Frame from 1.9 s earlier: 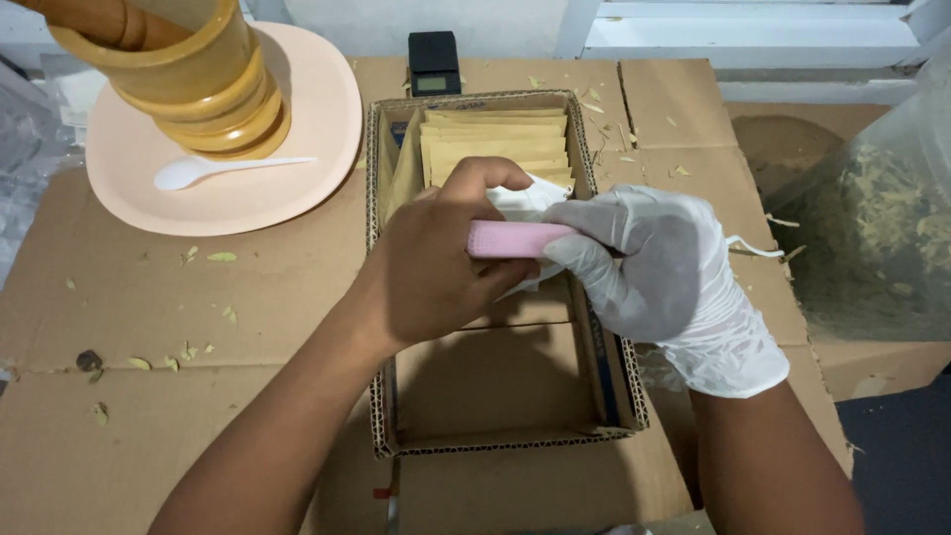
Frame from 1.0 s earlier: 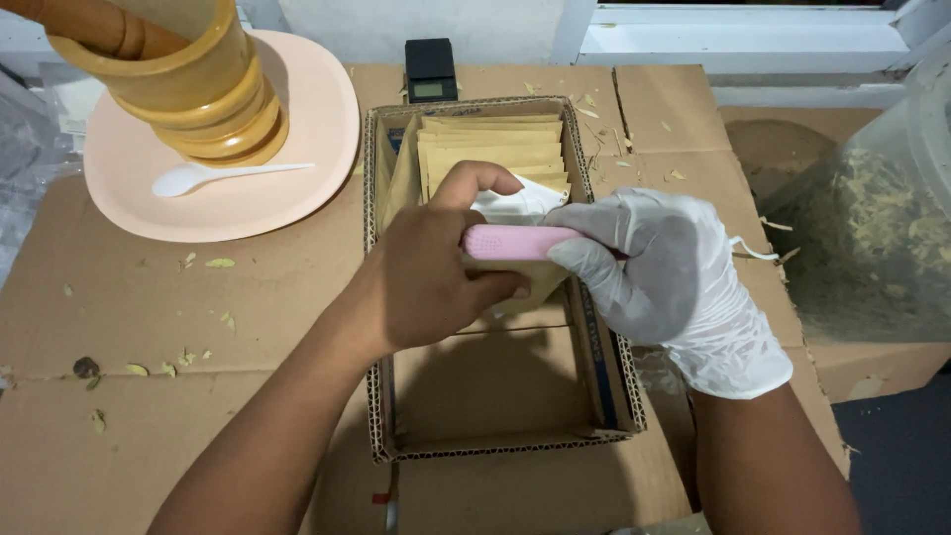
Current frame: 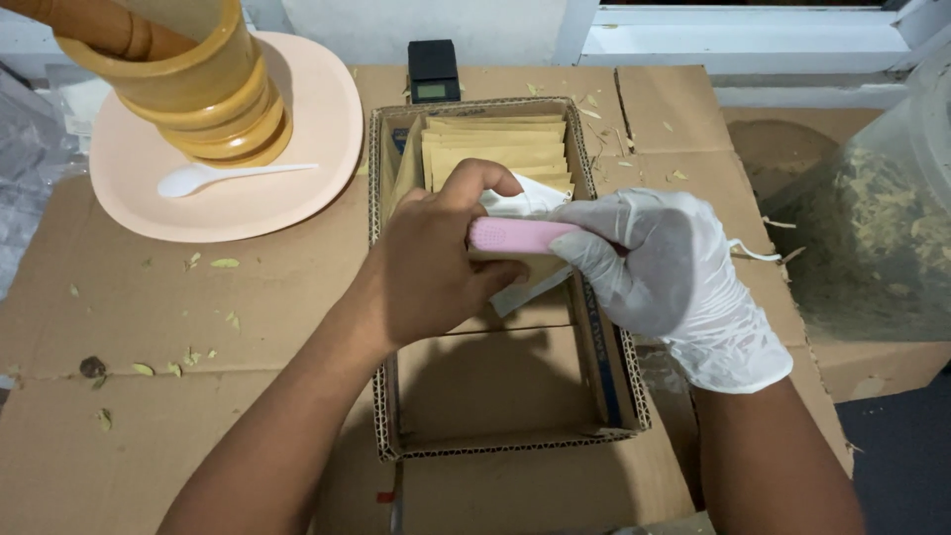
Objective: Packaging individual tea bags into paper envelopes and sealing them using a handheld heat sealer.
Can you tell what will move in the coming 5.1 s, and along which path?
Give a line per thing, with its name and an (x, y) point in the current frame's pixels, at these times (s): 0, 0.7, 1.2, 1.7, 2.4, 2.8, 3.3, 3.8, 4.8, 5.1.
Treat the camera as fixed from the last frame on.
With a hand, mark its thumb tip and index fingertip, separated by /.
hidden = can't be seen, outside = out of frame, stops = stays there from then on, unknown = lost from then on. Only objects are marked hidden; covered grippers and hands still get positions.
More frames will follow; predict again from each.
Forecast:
pink handheld heat sealer: (547, 238) (543, 229) (522, 210) (520, 207) (520, 206) (526, 212) (536, 217) (585, 177) (758, 261) (736, 262)
brown paper envelope: (523, 275) (525, 268) (518, 250) (513, 253) (508, 256) (512, 257) (514, 257) (499, 239) (506, 209) (506, 209)
left hand: (518, 276)/(510, 203) (523, 266)/(511, 227) (516, 250)/(488, 218) (513, 250)/(491, 212) (502, 248)/(497, 211) (512, 251)/(503, 214) (505, 266)/(495, 197) (490, 265)/(464, 167) (746, 356)/(754, 259) (749, 378)/(740, 295)
right hand: (559, 233)/(537, 213) (554, 222)/(533, 226) (528, 200)/(575, 241) (528, 204)/(524, 216) (529, 199)/(523, 213) (534, 207)/(524, 215) (545, 199)/(530, 206) (586, 205)/(566, 176) (745, 292)/(805, 309) (727, 296)/(766, 302)

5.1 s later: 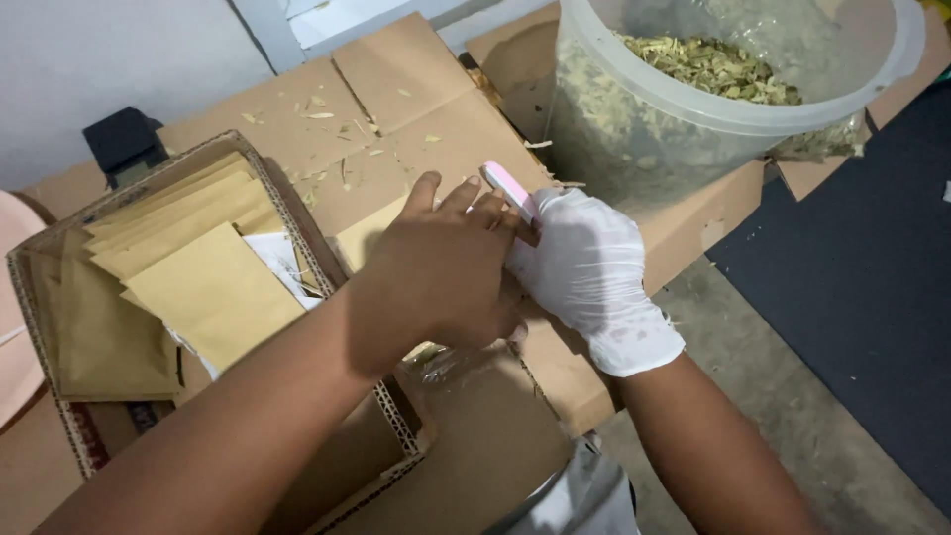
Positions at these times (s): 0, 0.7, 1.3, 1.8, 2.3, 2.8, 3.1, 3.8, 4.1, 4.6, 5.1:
pink handheld heat sealer: (517, 199) (477, 238) (510, 257) stops
brown paper envelope: (214, 294) (214, 294) (211, 320) (223, 316) (208, 341) (137, 373) (44, 393) (76, 328) (48, 329) (65, 324) (65, 310)
left hand: (537, 325)/(514, 240) (431, 302)/(429, 176) (208, 351)/(119, 266) (205, 350)/(142, 289) (189, 355)/(133, 315) (91, 386)/(23, 363) outside (144, 402)/(49, 330) (75, 393)/(38, 334) (129, 362)/(49, 320) (90, 385)/(39, 347)
right hand: (514, 240)/(548, 230) (442, 243)/(469, 202) (191, 329)/(145, 250) (238, 328)/(166, 257) (189, 321)/(148, 276) (76, 335)/(84, 250) (79, 348)/(90, 297) (172, 394)/(144, 387) (160, 414)/(130, 422) (160, 413)/(140, 425) (182, 408)/(146, 414)

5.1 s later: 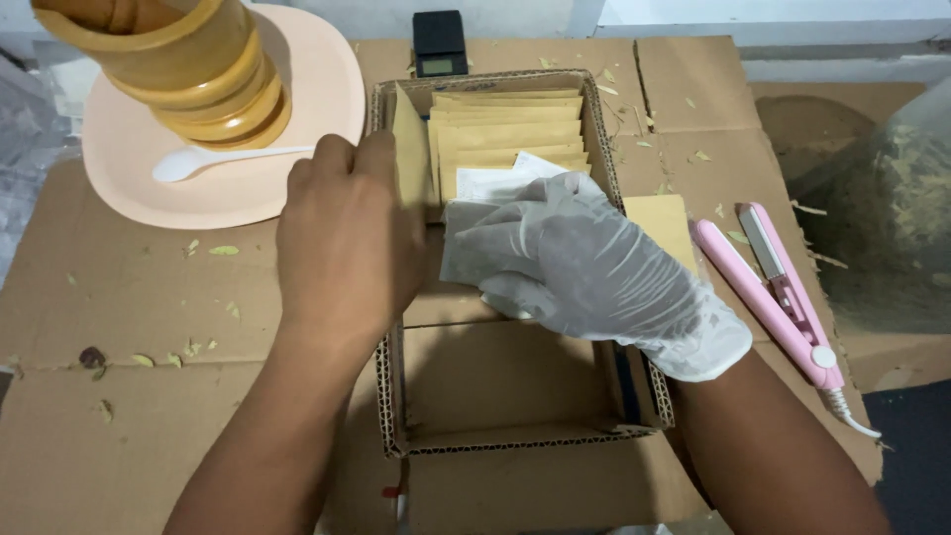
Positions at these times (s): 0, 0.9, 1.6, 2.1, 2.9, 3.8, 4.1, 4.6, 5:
brown paper envelope: (412, 152) (417, 115) stops
white tea bag: (510, 303) (510, 303) (539, 271) (556, 275) (557, 276) (533, 244) (543, 249) (524, 253) (536, 257)
left hand: (392, 221)/(381, 171) (469, 235)/(465, 182) (490, 247)/(503, 224) (527, 226)/(531, 250) (519, 229)/(543, 238) (458, 176)/(484, 163) (480, 175)/(495, 158) (431, 242)/(464, 192) (542, 259)/(547, 193)
right hand: (484, 279)/(449, 268) (528, 232)/(495, 217) (563, 231)/(525, 206) (603, 203)/(576, 188) (607, 188)/(582, 172) (572, 235)/(577, 242) (584, 237)/(569, 237) (556, 231)/(532, 189) (579, 224)/(578, 193)

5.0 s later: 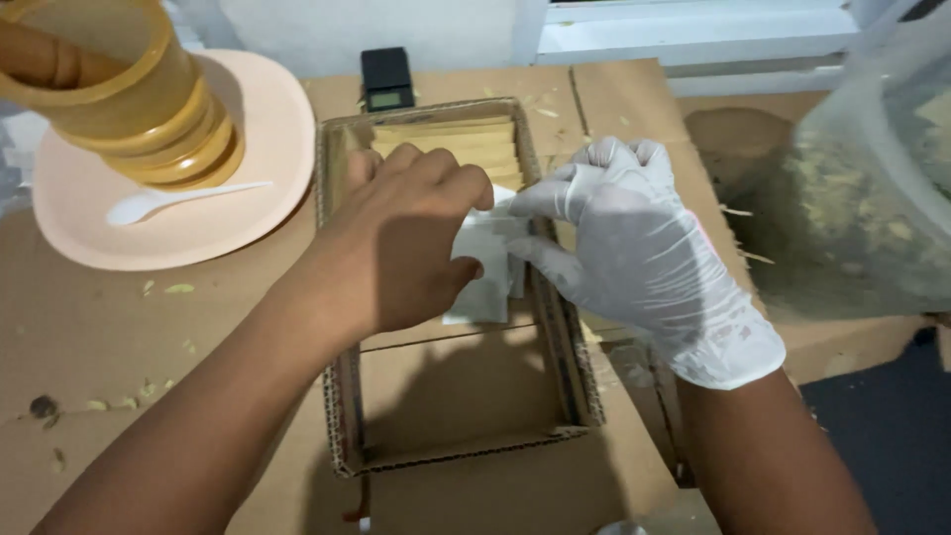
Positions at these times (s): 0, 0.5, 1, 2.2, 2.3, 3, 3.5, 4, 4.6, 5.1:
pink handheld heat sealer: (698, 230) (756, 304) (758, 301) (522, 177) (521, 173) (555, 180) (540, 199) (539, 191) (542, 205) (545, 217)
white tea bag: (481, 273) (469, 249) (469, 249) (471, 275) (474, 271) (473, 271) (468, 252) (465, 237) (452, 264) (449, 262)
left hand: (476, 275)/(477, 215) (681, 313)/(690, 284) (726, 274)/(733, 261) (446, 262)/(446, 253) (447, 268)/(445, 257) (415, 215)/(432, 223) (421, 227)/(425, 230) (412, 237)/(434, 193) (406, 227)/(418, 217) (389, 226)/(407, 218)
right hand: (505, 241)/(501, 213) (729, 264)/(728, 229) (700, 323)/(730, 268) (498, 225)/(476, 151) (502, 213)/(486, 126) (543, 214)/(520, 147) (565, 226)/(517, 168) (570, 224)/(522, 155) (561, 234)/(520, 171) (582, 228)/(518, 195)

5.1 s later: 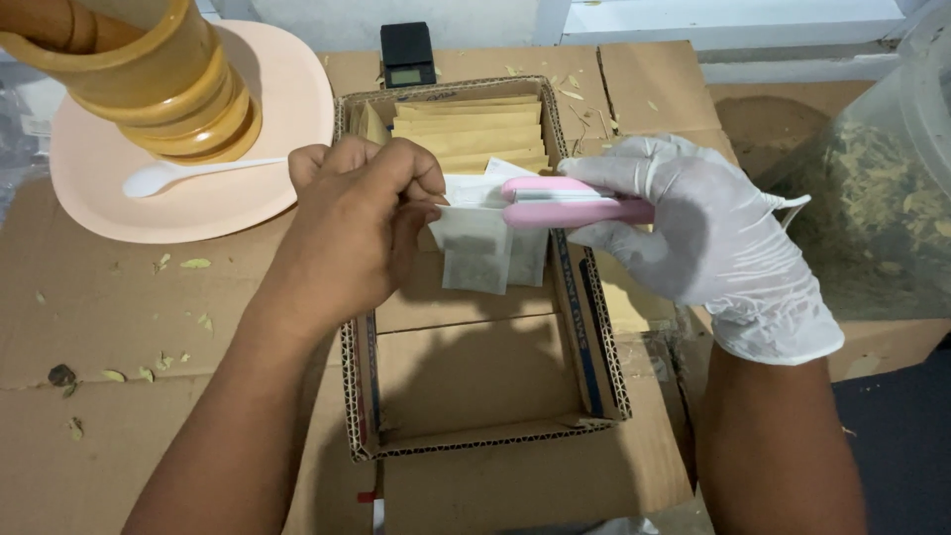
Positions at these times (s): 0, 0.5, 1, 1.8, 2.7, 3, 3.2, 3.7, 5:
pink handheld heat sealer: (585, 204) (589, 189) (543, 197) (551, 204) (542, 225) (529, 216) (532, 212) (522, 211) (509, 199)
left hand: (417, 209)/(436, 201) (418, 211)/(433, 204) (434, 225)/(444, 212) (431, 232)/(437, 217) (432, 236)/(431, 195) (441, 230)/(413, 179) (441, 229)/(402, 178) (449, 244)/(420, 195) (468, 248)/(455, 180)
right hand: (620, 217)/(553, 179) (578, 216)/(560, 178) (531, 234)/(529, 156) (562, 230)/(527, 191) (551, 259)/(519, 172) (549, 245)/(518, 180) (560, 238)/(518, 177) (537, 244)/(512, 174) (519, 212)/(501, 175)

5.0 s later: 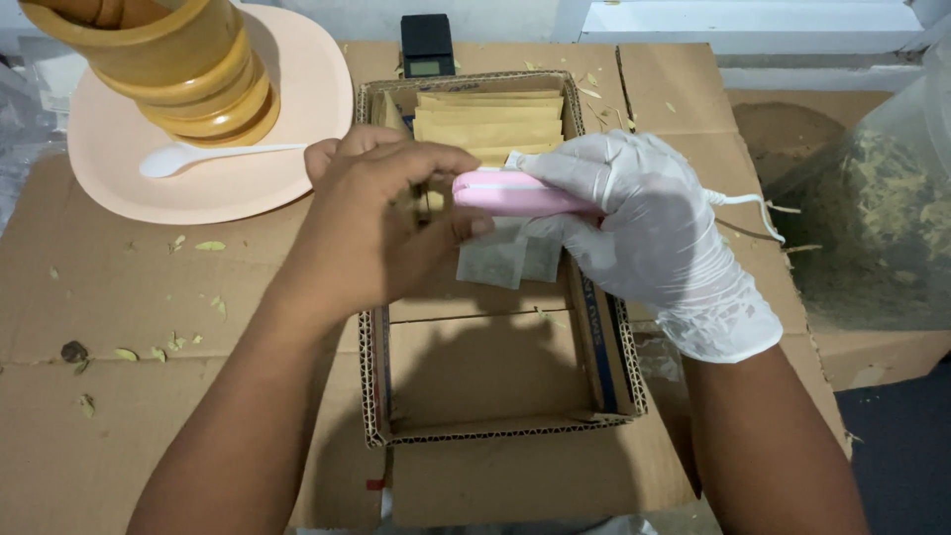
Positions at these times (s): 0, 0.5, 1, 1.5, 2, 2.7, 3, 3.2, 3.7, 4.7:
left hand: (493, 241)/(483, 173) (494, 261)/(478, 154) (463, 237)/(462, 162) (470, 239)/(463, 169) (469, 241)/(468, 170) (499, 226)/(486, 188) (499, 223)/(491, 181) (504, 247)/(481, 121) (487, 234)/(486, 177) (478, 235)/(490, 175)
right hand: (543, 208)/(529, 169) (543, 215)/(531, 170) (540, 227)/(524, 165) (523, 227)/(520, 162) (533, 220)/(520, 164) (531, 210)/(518, 161) (535, 209)/(529, 167) (539, 200)/(538, 177) (525, 203)/(520, 175) (525, 197)/(506, 199)

